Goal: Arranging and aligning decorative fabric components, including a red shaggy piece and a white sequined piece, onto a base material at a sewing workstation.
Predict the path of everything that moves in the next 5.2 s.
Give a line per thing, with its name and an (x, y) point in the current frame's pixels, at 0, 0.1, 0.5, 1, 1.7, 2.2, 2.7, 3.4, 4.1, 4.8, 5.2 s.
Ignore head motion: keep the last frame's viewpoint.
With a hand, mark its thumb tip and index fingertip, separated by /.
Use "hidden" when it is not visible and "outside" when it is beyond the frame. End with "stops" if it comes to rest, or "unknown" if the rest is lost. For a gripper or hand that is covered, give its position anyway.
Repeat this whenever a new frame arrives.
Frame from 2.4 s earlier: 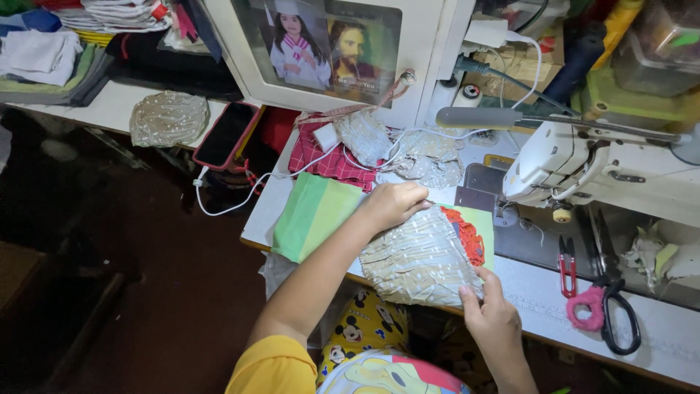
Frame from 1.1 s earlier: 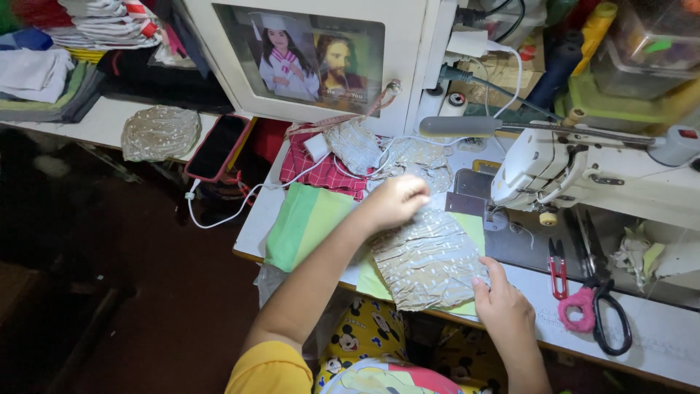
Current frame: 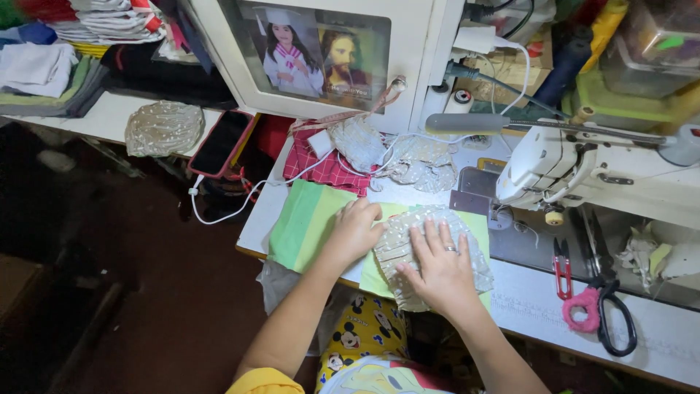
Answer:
white sequined fabric piece: (429, 257) (429, 257) (430, 256) (430, 256) (431, 255) (435, 254) (433, 254) (443, 266) (451, 274) (455, 259) (450, 260)
light green base fabric: (475, 227) (475, 227) (475, 227) (475, 227) (475, 227) (475, 227) (475, 227) (494, 260) (456, 213) (495, 219) (490, 217)
left hand: (384, 227)/(380, 221) (385, 227)/(378, 226) (382, 221)/(377, 221) (379, 213)/(372, 214) (374, 202)/(377, 202) (411, 230)/(408, 229) (445, 255)/(433, 228) (440, 252)/(443, 232) (430, 217)/(427, 205) (480, 201)/(475, 196) (401, 228)/(404, 219)
right hand: (395, 265)/(412, 229) (390, 267)/(403, 230) (389, 267)/(404, 231) (388, 266)/(403, 231) (388, 270)/(400, 234) (392, 271)/(404, 238) (404, 288)/(412, 240) (403, 304)/(431, 264) (496, 290)/(492, 265) (454, 275)/(475, 244) (493, 259)/(498, 241)

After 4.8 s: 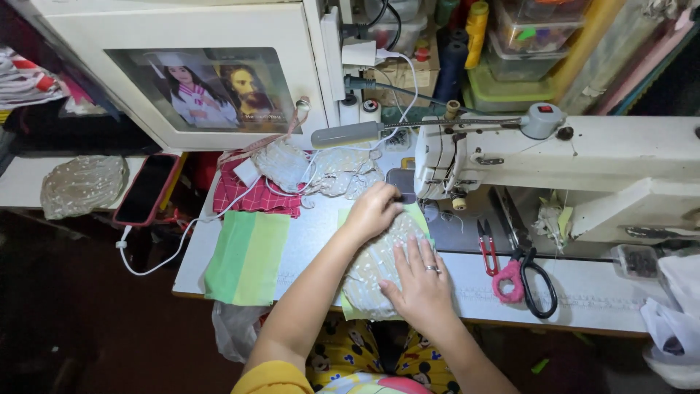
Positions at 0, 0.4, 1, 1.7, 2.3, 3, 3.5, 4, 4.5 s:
white sequined fabric piece: (384, 263) (380, 265) (368, 261) (373, 267) (383, 268) (381, 269) (380, 271) (384, 272) (376, 266)
light green base fabric: (416, 217) (410, 216) (389, 207) (412, 228) (411, 313) stops
red shaggy fabric piece: hidden hidden hidden (405, 235) (384, 315) stops
left hand: (397, 202)/(392, 199) (328, 243)/(331, 234) (326, 259)/(322, 251) (353, 231)/(352, 226) (391, 221)/(394, 206) (404, 218)/(406, 209) (408, 227)/(404, 217) (409, 226)/(404, 215) (347, 218)/(347, 217)
right hand: (384, 278)/(400, 244) (419, 255)/(421, 237) (366, 256)/(368, 231) (397, 260)/(403, 244) (416, 234)/(412, 227) (416, 245)/(420, 228) (426, 268)/(419, 252) (420, 242)/(414, 233) (412, 248)/(410, 233)

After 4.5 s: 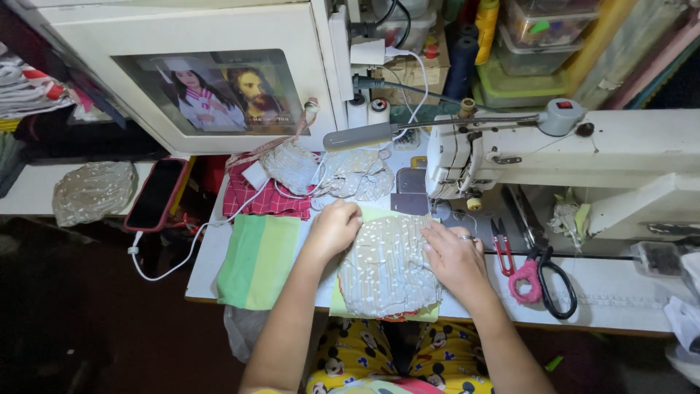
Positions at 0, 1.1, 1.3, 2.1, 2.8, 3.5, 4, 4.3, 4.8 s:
white sequined fabric piece: (389, 266) (387, 264) (386, 264) (441, 264) (448, 309) (381, 264) (383, 267) stops
left hand: (359, 218)/(359, 217) (346, 227)/(347, 222) (342, 233)/(350, 234) (439, 253)/(441, 207) (414, 320)/(419, 283) (331, 284)/(331, 250) (335, 284)/(334, 254) (317, 267)/(331, 235) (331, 255)/(334, 243)
right hand: (426, 247)/(423, 233) (441, 259)/(442, 254) (439, 262)/(438, 252) (441, 277)/(450, 241) (448, 266)/(448, 253) (409, 226)/(394, 220) (415, 228)/(397, 218) (362, 267)/(358, 242) (358, 250)/(347, 238)

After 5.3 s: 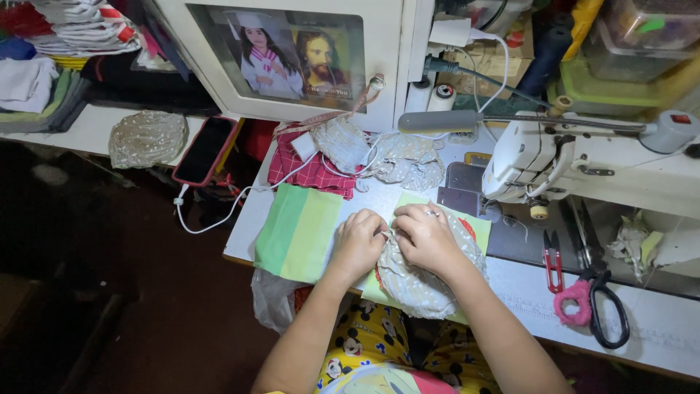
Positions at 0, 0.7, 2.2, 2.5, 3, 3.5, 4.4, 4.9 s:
light green base fabric: (411, 201) (411, 201) (411, 201) (411, 201) (411, 201) (420, 201) (472, 224) (480, 227)
left hand: (382, 236)/(384, 234) (374, 239)/(380, 230) (380, 255)/(376, 255) (370, 235)/(374, 231) (380, 233)/(375, 234) (422, 223)/(424, 218) (437, 205)/(434, 207) (450, 224)/(450, 223)
right hand: (396, 239)/(395, 230) (399, 243)/(398, 234) (400, 234)/(401, 225) (397, 230)/(395, 212) (406, 269)/(417, 234) (463, 236)/(467, 229) (479, 237)/(488, 243) (485, 244)/(476, 231)

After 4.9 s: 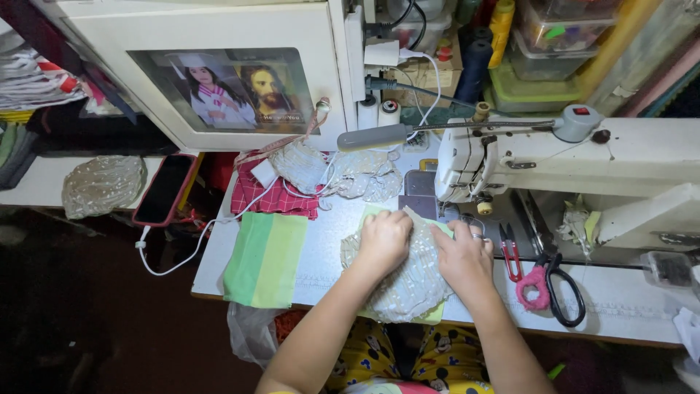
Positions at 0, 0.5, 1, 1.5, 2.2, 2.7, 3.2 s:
white sequined fabric piece: (401, 268) (409, 267) (406, 249) (406, 235) (395, 221) stops
light green base fabric: (439, 229) (405, 206) (388, 301) (372, 276) (423, 180) stops
left hand: (407, 230)/(408, 229) (441, 247)/(441, 225) (436, 242)/(440, 223) (433, 238)/(441, 220) (429, 243)/(437, 212) stops
right hand: (442, 245)/(433, 233) (461, 257)/(457, 243) (457, 256)/(458, 244) (444, 259)/(452, 244) (433, 262)/(442, 241) (433, 261)/(442, 239) (439, 257)/(445, 239)

